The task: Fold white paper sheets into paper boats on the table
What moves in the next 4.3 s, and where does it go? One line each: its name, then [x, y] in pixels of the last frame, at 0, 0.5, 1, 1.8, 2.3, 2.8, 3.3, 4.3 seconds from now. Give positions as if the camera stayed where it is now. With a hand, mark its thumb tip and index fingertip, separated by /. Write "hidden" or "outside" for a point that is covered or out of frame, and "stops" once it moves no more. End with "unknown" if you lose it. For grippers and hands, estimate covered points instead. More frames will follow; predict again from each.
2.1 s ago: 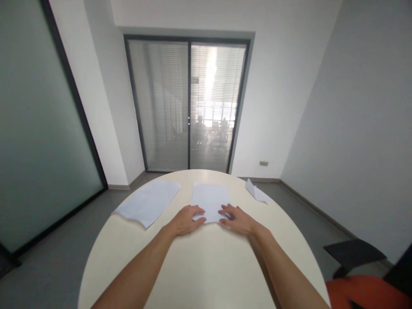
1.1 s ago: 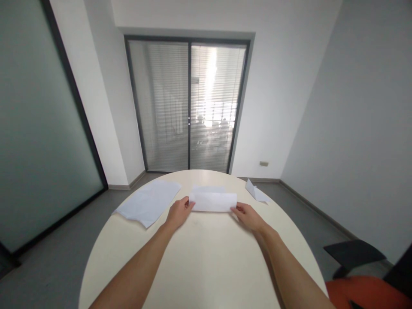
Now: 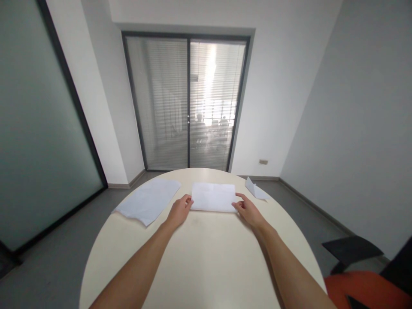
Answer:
white paper sheet: [214, 197] [213, 199] [212, 207] [211, 214] [212, 217] [212, 220] [210, 221] [208, 214]
left hand: [192, 201]/[193, 201] [191, 202]/[191, 195] [196, 207]/[197, 196] [212, 229]/[213, 214] unknown
right hand: [233, 202]/[234, 196] [233, 202]/[232, 195] [229, 205]/[226, 202] [207, 214]/[204, 205] [216, 210]/[218, 202] [215, 212]/[218, 202] [212, 214]/[211, 204] [218, 212]/[216, 205]

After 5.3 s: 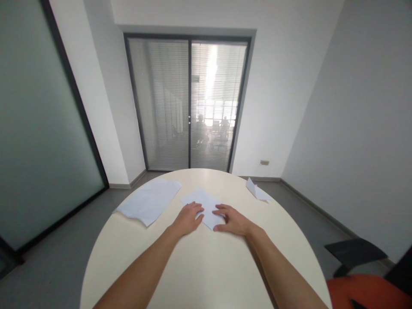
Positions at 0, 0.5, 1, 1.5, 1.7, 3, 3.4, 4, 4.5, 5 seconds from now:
white paper sheet: [207, 207] [207, 204] [222, 234] [219, 235] [218, 235] [229, 221] [226, 233] [215, 216] [206, 208] [208, 207]
left hand: [203, 215]/[205, 210] [208, 220]/[209, 213] [215, 236]/[214, 234] [205, 217]/[205, 208] [205, 217]/[204, 207] [213, 222]/[211, 227] [211, 233]/[218, 217] [208, 222]/[208, 211] [199, 211]/[198, 206] [208, 224]/[210, 217]
right hand: [215, 228]/[214, 212] [216, 215]/[215, 212] [214, 212]/[209, 210] [215, 223]/[208, 210] [213, 223]/[207, 210] [228, 209]/[231, 201] [218, 217]/[216, 205] [222, 211]/[219, 203] [218, 214]/[216, 205] [221, 213]/[217, 206]

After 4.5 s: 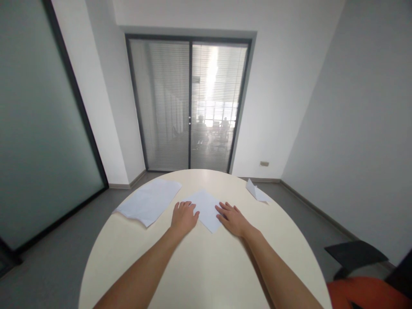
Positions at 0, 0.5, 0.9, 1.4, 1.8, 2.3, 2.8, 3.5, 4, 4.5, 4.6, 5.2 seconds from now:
white paper sheet: [206, 209] [208, 207] [207, 206] [205, 204] [207, 205] [206, 205] [206, 204] [207, 207] [211, 211] stops
left hand: [199, 212]/[197, 207] [208, 225]/[209, 217] [207, 219]/[206, 215] [204, 212]/[203, 215] [201, 212]/[204, 208] [204, 218]/[207, 215] [204, 211]/[203, 214] [207, 219]/[211, 219] [211, 225]/[215, 224] [210, 230]/[215, 217] stops
right hand: [218, 215]/[215, 206] [221, 214]/[217, 206] [213, 224]/[212, 214] [217, 213]/[219, 218] [221, 211]/[218, 204] [220, 214]/[214, 211] [223, 213]/[215, 210] [220, 211]/[213, 203] [218, 214]/[221, 204] [218, 215]/[222, 203] [220, 213]/[224, 203] [219, 215]/[219, 204]

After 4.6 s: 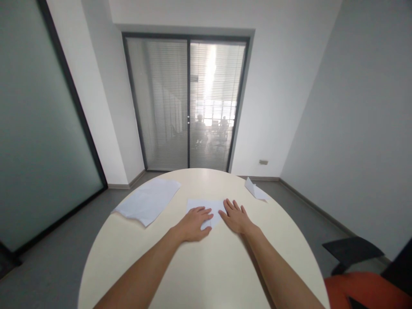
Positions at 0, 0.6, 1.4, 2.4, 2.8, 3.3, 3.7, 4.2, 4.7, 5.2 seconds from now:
left hand: [210, 230]/[214, 216] [212, 230]/[214, 214] [211, 226]/[212, 215] [206, 218]/[208, 208] [206, 218]/[207, 209] [210, 228]/[212, 215] [210, 226]/[212, 217] stops
right hand: [219, 212]/[224, 201] [218, 213]/[218, 202] [220, 212]/[217, 205] [215, 222]/[211, 216] [216, 220]/[212, 214] [220, 214]/[216, 212] stops

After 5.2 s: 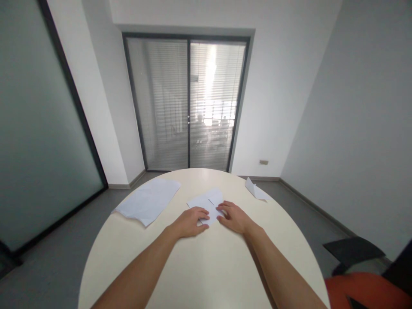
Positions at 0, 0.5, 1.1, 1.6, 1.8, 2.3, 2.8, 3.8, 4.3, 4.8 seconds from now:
left hand: [208, 227]/[211, 220] [208, 220]/[210, 215] [203, 209]/[205, 207] [201, 213]/[204, 205] [201, 214]/[205, 209] [209, 221]/[209, 215] [210, 221]/[209, 211] [208, 220]/[206, 208] [204, 215]/[202, 207] [205, 214]/[199, 205]
right hand: [219, 217]/[216, 209] [217, 218]/[215, 214] [218, 217]/[217, 216] [217, 221]/[212, 212] [217, 221]/[211, 215] [216, 221]/[211, 216] [215, 220]/[209, 211] [214, 221]/[208, 207] stops

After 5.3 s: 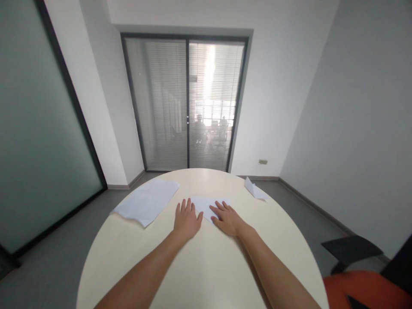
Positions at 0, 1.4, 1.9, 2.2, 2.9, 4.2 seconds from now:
white paper sheet: [207, 209] [208, 207] [209, 207] [211, 210] [215, 214] [210, 218]
left hand: [202, 212]/[195, 204] [210, 219]/[210, 213] [207, 219]/[209, 213] [209, 221]/[208, 218] [205, 214]/[207, 215] [207, 222]/[209, 217]

